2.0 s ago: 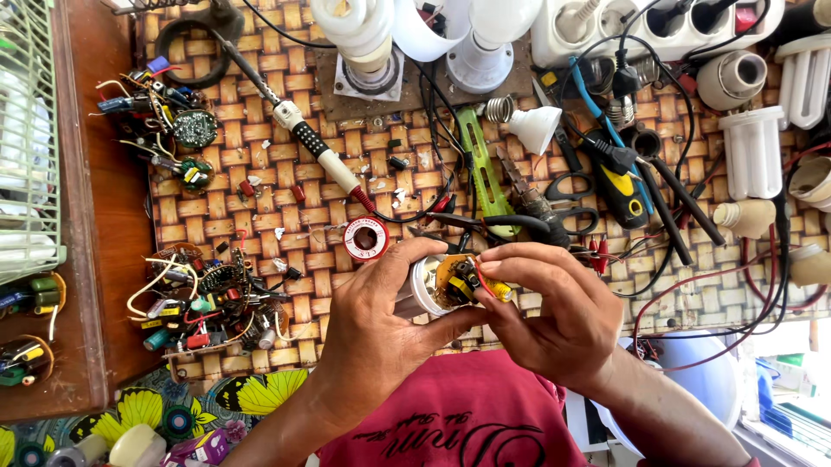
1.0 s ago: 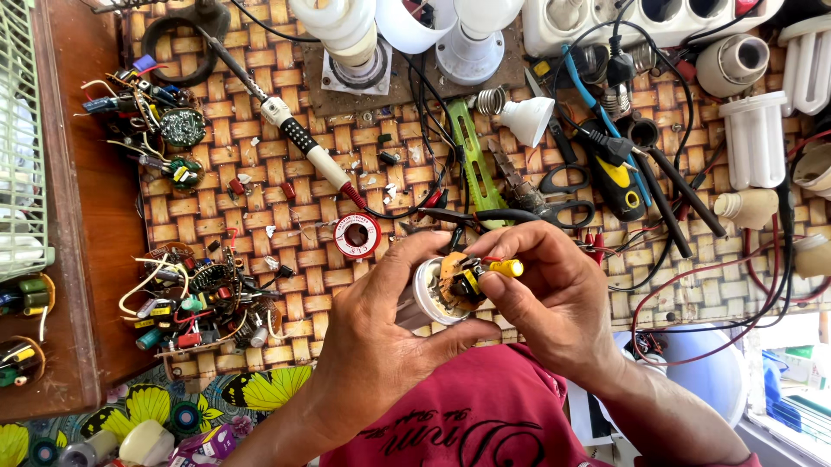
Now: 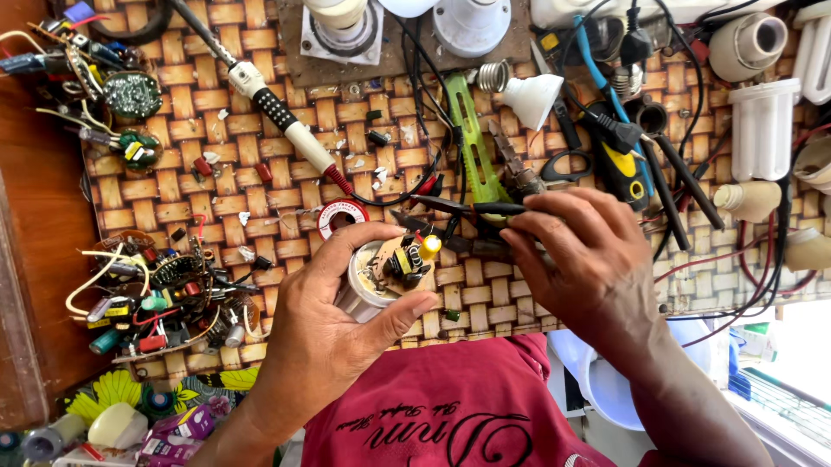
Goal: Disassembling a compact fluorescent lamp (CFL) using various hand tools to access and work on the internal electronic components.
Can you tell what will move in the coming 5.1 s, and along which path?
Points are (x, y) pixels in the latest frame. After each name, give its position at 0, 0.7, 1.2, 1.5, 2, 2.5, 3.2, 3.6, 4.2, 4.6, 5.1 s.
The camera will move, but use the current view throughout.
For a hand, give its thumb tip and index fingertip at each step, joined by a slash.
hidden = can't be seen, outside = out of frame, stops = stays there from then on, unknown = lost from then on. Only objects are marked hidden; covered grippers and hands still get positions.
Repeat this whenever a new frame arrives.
white CFL lamp with exposed circuit board: (383, 274) (379, 280) (372, 278) (369, 278) (375, 283) (381, 281) (386, 287) (386, 288) (382, 296) (375, 305) (366, 315)
black-handled needle-nose pliers: (483, 211) (555, 207) (523, 240) (489, 294) (477, 295) (469, 295) (466, 296) (466, 299) (466, 301) (463, 304) (457, 310)
left hand: (428, 299)/(402, 241) (430, 305)/(383, 242) (421, 296)/(369, 240) (413, 286)/(357, 235) (404, 282)/(361, 240) (391, 285)/(367, 241) (407, 304)/(371, 241) (405, 301)/(373, 241) (405, 321)/(375, 258) (406, 336)/(375, 265) (404, 351)/(360, 316)
right hand: (506, 227)/(518, 224) (556, 213)/(566, 204) (525, 266)/(514, 252) (484, 310)/(515, 297) (473, 303)/(501, 286) (480, 309)/(495, 285) (478, 298)/(491, 285) (476, 298)/(496, 288) (486, 298)/(492, 267) (480, 290)/(481, 260) (450, 287)/(462, 254)

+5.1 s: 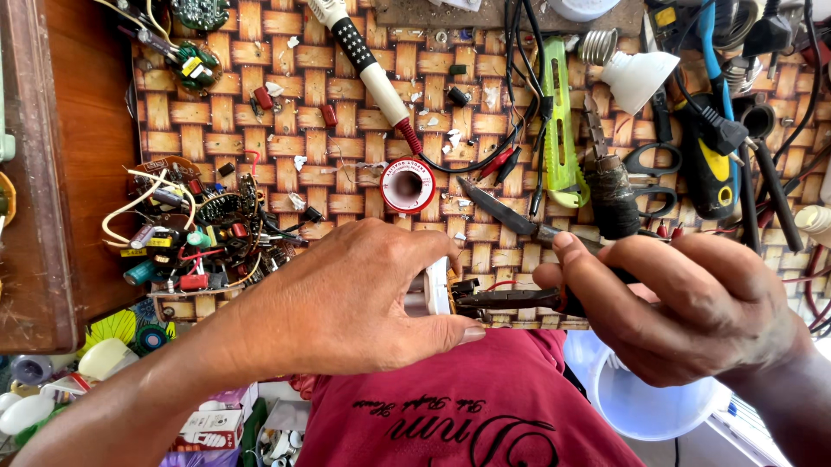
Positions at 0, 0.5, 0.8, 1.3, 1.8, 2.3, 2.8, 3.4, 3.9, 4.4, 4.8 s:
white CFL lamp with exposed circuit board: (440, 291) (443, 328) (445, 325) (446, 326) (400, 329) (438, 300) (441, 305) (443, 309) (435, 311) (439, 309) (442, 309)
black-handled needle-nose pliers: (543, 300) (546, 331) (550, 327) (554, 326) (713, 283) (545, 300) (535, 312) stops
left hand: (482, 336)/(431, 291) (470, 375)/(468, 341) (472, 375)/(472, 341) (478, 378)/(452, 359) (427, 375)/(440, 342) (476, 338)/(430, 278) (481, 341)/(439, 273) (476, 337)/(437, 283) (472, 352)/(427, 296) (473, 349)/(433, 294) (476, 348)/(439, 287)
right hand: (540, 274)/(562, 241) (539, 274)/(573, 290) (547, 278)/(567, 269) (553, 263)/(585, 301) (684, 210)/(662, 239) (546, 309)/(571, 282) (547, 318)/(574, 295) (554, 322)/(569, 298) (556, 301)/(554, 269) (547, 308)/(561, 294) (541, 310)/(560, 292)

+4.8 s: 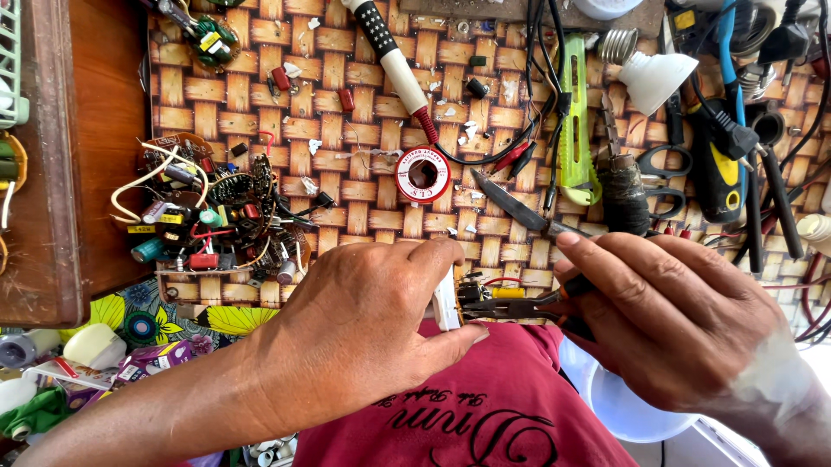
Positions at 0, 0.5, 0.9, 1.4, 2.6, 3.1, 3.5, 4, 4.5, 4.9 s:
white CFL lamp with exposed circuit board: (451, 300) (442, 306) (434, 328) (441, 303) (442, 258) (446, 249) (453, 240) (453, 234) (440, 215) (440, 213)
black-handled needle-nose pliers: (543, 307) (536, 312) (541, 333) (542, 308) (534, 271) (540, 264) (548, 261) (618, 285) (534, 250) (525, 243)
left hand: (482, 339)/(449, 278) (480, 348)/(434, 296) (466, 381)/(455, 345) (477, 345)/(438, 276) (461, 287)/(449, 208) (467, 277)/(443, 211) (474, 258)/(449, 199) (472, 251)/(446, 190) (466, 228)/(431, 172) (466, 217)/(428, 166)
right hand: (551, 303)/(570, 286) (563, 298)/(565, 263) (534, 295)/(554, 265) (573, 294)/(588, 272) (534, 289)/(593, 280) (539, 282)/(598, 277) (539, 277)/(596, 279) (592, 288)/(634, 286) (526, 264)/(547, 258) (515, 255)/(534, 244)

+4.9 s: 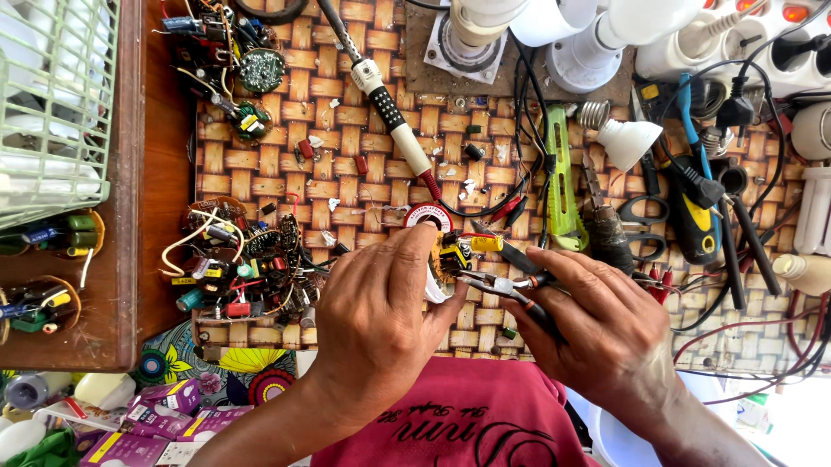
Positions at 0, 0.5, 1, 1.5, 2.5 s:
white CFL lamp with exposed circuit board: (441, 266) (443, 266) (442, 265) (446, 265) (460, 261)
black-handled needle-nose pliers: (517, 289) (514, 292) (515, 291) (522, 293) (538, 293)
left hand: (464, 267)/(431, 228) (466, 267)/(431, 225) (465, 267)/(427, 225) (468, 265)/(434, 224) (487, 269)/(451, 225)
right hand: (509, 300)/(525, 291) (504, 305)/(539, 310) (511, 296)/(543, 301) (514, 298)/(547, 304) (529, 297)/(558, 299)

